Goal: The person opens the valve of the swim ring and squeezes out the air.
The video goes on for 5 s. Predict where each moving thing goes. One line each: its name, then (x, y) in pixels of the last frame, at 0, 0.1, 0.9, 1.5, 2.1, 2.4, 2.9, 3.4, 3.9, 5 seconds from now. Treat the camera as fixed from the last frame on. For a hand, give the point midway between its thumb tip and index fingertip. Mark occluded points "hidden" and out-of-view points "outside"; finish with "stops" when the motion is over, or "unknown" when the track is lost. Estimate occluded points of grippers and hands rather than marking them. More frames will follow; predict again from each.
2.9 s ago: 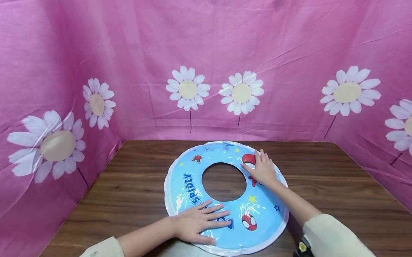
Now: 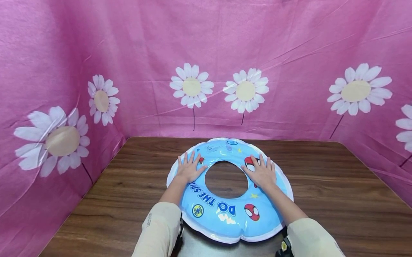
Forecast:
right hand: (252, 162) (252, 162) (251, 155) (239, 155) (238, 156) unknown

